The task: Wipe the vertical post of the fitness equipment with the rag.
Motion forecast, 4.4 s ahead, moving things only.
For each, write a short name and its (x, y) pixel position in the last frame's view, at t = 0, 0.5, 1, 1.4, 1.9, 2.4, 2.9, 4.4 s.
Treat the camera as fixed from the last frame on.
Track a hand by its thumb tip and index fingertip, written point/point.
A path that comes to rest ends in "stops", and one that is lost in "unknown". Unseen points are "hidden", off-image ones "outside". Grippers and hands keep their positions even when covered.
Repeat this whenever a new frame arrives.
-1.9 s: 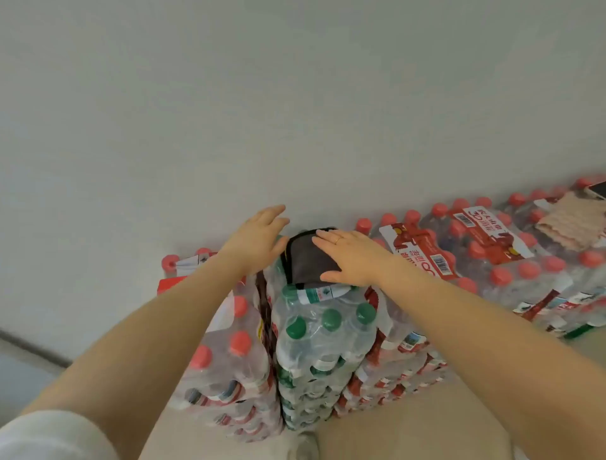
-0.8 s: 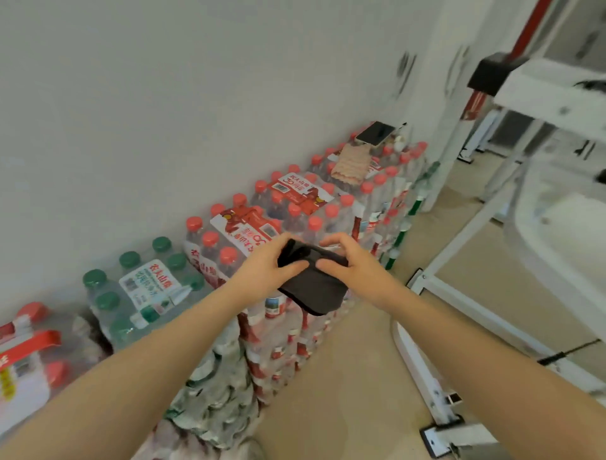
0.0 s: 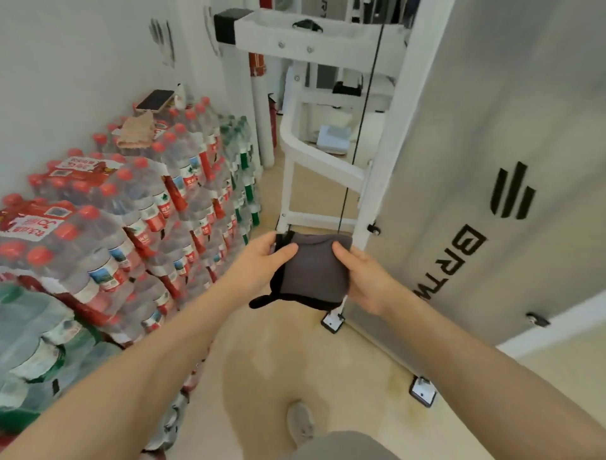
dark gray rag with black trim: (312, 271) (512, 417) outside outside outside outside (570, 310) (458, 360)
left hand: (296, 241)/(302, 237) (504, 374)/(515, 377) outside outside outside outside/(603, 315) (574, 351)/(546, 358) (454, 373)/(444, 374)
right hand: (330, 243)/(317, 242) (537, 408)/(521, 385) outside outside outside outside (567, 306)/(564, 306) (459, 368)/(446, 353)

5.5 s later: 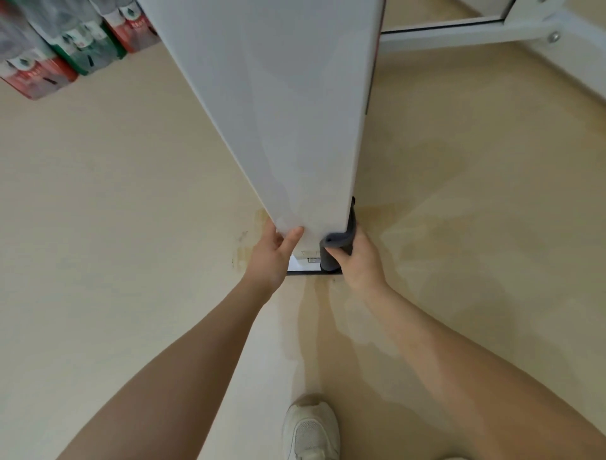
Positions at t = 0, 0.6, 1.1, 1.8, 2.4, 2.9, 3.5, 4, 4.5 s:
dark gray rag with black trim: (337, 243) (343, 184) outside (345, 68) outside hidden hidden hidden hidden
left hand: (299, 227)/(295, 214) (284, 176)/(255, 135) (253, 115)/(232, 67) (252, 116)/(228, 92) outside unknown
right hand: (321, 241)/(333, 218) (310, 186)/(346, 144) outside (302, 67)/outside outside unknown

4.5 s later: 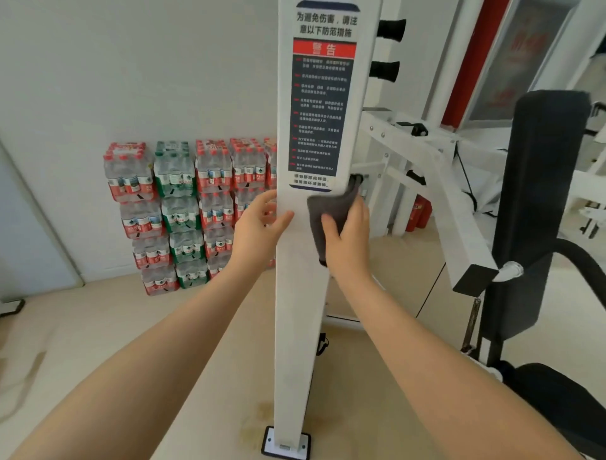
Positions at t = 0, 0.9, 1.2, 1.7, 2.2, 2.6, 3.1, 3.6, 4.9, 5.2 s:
dark gray rag with black trim: (331, 214) (346, 105) (343, 127) outside outside outside outside outside (279, 214) (282, 186)
left hand: (291, 208)/(283, 187) (296, 140)/(284, 111) (291, 99)/(267, 51) outside outside (285, 23)/(287, 5) (287, 116)/(285, 99) (289, 134)/(287, 103) (289, 269)/(282, 260) (294, 276)/(283, 266)
right hand: (323, 212)/(344, 186) (338, 85)/(366, 64) (334, 103)/(361, 83) outside outside outside outside outside (290, 240)/(269, 231) (289, 219)/(276, 205)

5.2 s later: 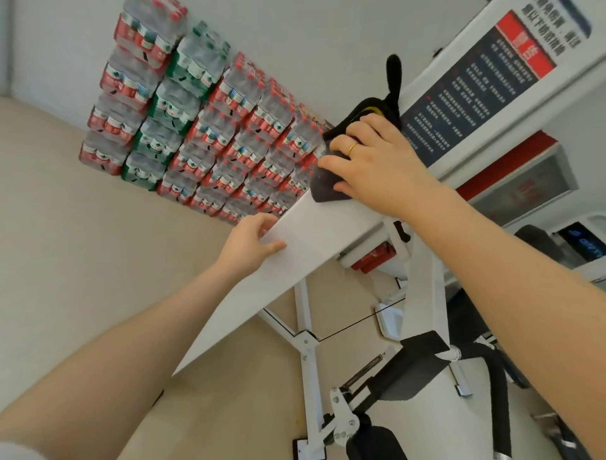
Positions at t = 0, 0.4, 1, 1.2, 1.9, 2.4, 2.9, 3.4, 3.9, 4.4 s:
dark gray rag with black trim: (352, 147) (265, 235) (264, 240) (228, 274) (188, 314) (176, 329) (152, 349) (148, 353) (132, 367) (163, 335)
left hand: (286, 239)/(281, 223) (245, 264)/(246, 255) (188, 280)/(194, 267) (191, 298)/(190, 285) (179, 338)/(177, 325) (157, 355)/(162, 339) (144, 365)/(149, 352) (116, 382)/(125, 364) (86, 389)/(95, 373) (121, 369)/(132, 354)
right hand: (335, 182)/(329, 160) (252, 252)/(247, 247) (263, 261)/(259, 245) (226, 293)/(222, 279) (187, 324)/(190, 315) (174, 352)/(177, 336) (146, 362)/(151, 353) (147, 361)/(149, 355) (128, 374)/(130, 367) (155, 345)/(165, 334)

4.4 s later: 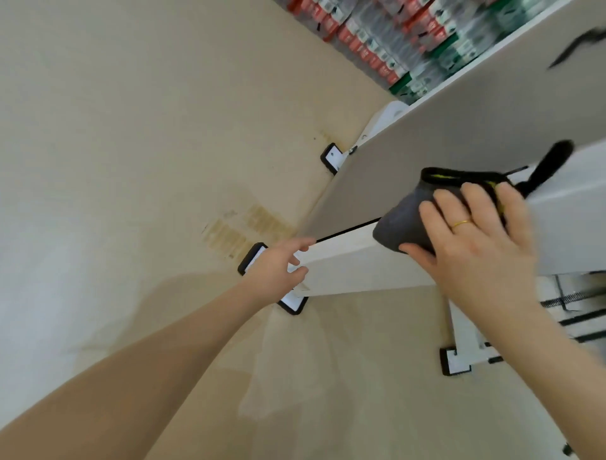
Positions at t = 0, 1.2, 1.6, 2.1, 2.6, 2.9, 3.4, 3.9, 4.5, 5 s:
dark gray rag with black trim: (440, 207) (571, 292) outside (568, 212) (603, 255) outside outside (596, 246) (509, 248) (356, 281)
left hand: (303, 264)/(316, 239) (559, 227)/(585, 157) (563, 216)/(568, 164) (579, 238)/outside outside outside outside outside (432, 312)/(444, 255) (394, 293)/(374, 255)
right hand: (416, 227)/(443, 204) outside/(590, 273) outside (593, 208)/(581, 200) outside outside outside outside (513, 262)/(525, 210) (356, 290)/(361, 253)

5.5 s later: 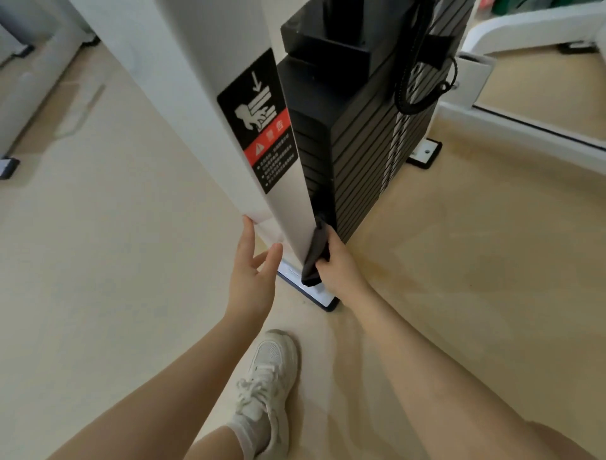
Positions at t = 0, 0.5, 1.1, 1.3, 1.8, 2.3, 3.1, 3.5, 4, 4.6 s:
dark gray rag with black trim: (316, 251) (260, 58) hidden hidden hidden hidden hidden hidden hidden hidden
left hand: (275, 240)/(243, 209) (178, 184)/(120, 120) unknown
right hand: (320, 258)/(311, 218) (244, 70)/outside unknown

